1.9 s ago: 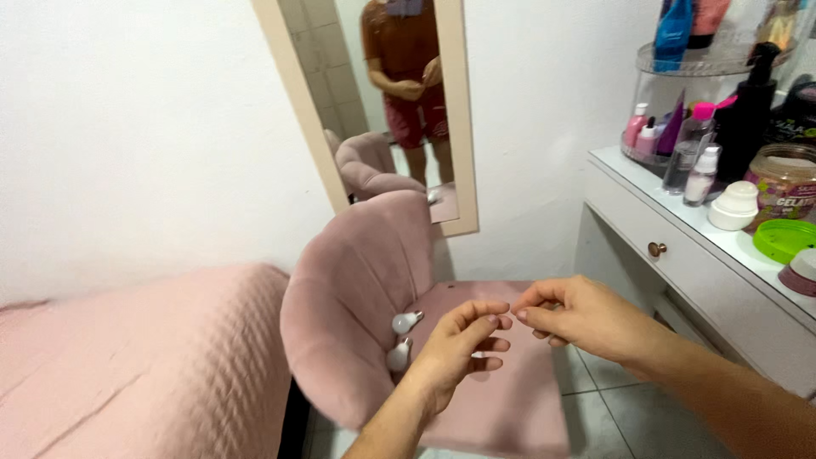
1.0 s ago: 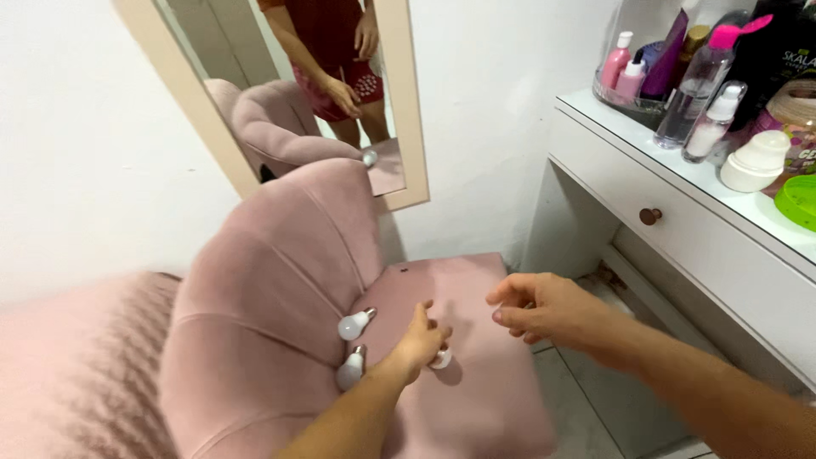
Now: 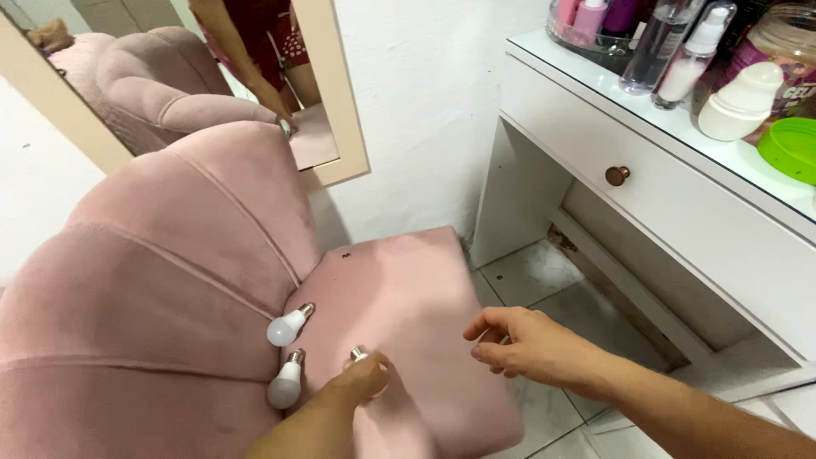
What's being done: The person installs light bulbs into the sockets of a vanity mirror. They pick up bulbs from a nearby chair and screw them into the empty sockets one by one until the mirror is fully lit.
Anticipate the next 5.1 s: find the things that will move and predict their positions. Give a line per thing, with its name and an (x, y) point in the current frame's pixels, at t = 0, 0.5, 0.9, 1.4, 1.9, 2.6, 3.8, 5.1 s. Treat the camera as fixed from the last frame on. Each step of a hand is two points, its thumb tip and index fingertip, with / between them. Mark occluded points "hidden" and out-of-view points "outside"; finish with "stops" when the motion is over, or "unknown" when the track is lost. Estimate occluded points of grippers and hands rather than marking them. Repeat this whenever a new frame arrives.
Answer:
white light bulb: (367, 372) (383, 331) (284, 384) (179, 404) (463, 233) hidden outside outside
left hand: (389, 376)/(390, 360) (409, 341)/(406, 312) (320, 391)/(290, 331) (250, 433)/(77, 364) (522, 316)/(427, 173) unknown
right hand: (471, 350)/(471, 344) (413, 368)/(407, 361) (324, 367)/(333, 352) (217, 392)/(235, 366) (508, 232)/(463, 256) unknown

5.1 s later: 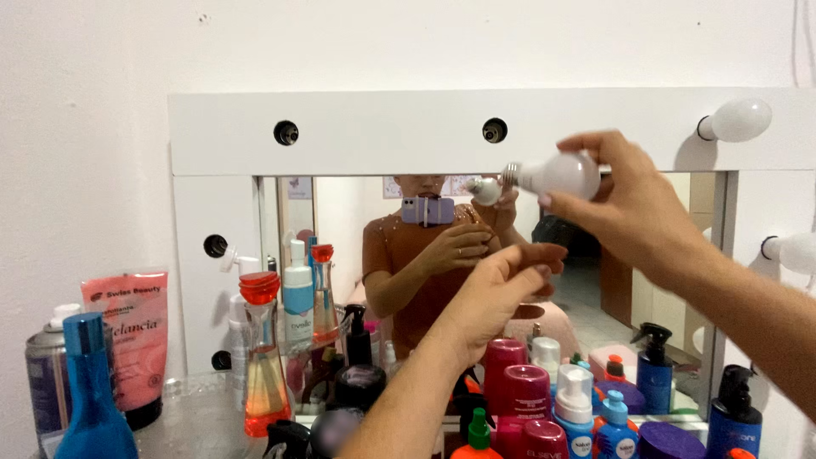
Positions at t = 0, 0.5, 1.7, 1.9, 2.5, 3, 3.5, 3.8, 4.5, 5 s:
white light bulb: (561, 177) (541, 133) (509, 120) (507, 120) (503, 117) (508, 119) stops
left hand: (545, 270)/(558, 256) (540, 280)/(545, 261) (527, 285)/(519, 257) (525, 287)/(519, 257) (525, 288)/(519, 258) stops
right hand: (543, 202)/(570, 152) (532, 162)/(555, 105) (513, 147)/(505, 96) (511, 146)/(502, 94) (497, 145)/(507, 92) (484, 147)/(528, 98) (492, 137)/(531, 100) (484, 133)/(527, 88) (514, 142)/(507, 93) (503, 162)/(510, 81)

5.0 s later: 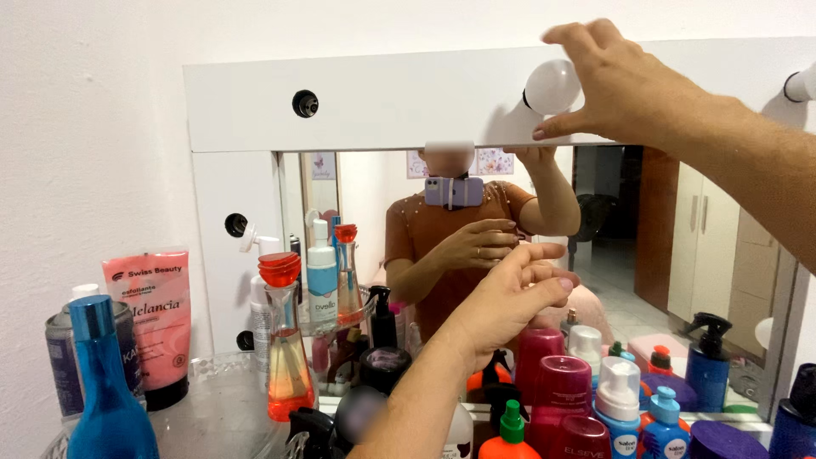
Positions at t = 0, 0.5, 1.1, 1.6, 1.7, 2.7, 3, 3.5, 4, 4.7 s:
left hand: (566, 283)/(559, 253) (568, 285)/(560, 255) (557, 278)/(553, 248) (560, 284)/(561, 254) (558, 284)/(561, 255) (565, 290)/(576, 274) stops
right hand: (542, 137)/(553, 41) (556, 112)/(533, 66) (558, 122)/(526, 57) (537, 121)/(549, 55) (538, 124)/(547, 52) (545, 128)/(531, 42) (553, 116)/(524, 63) (544, 112)/(533, 61) (540, 122)/(523, 63) (536, 124)/(527, 43)

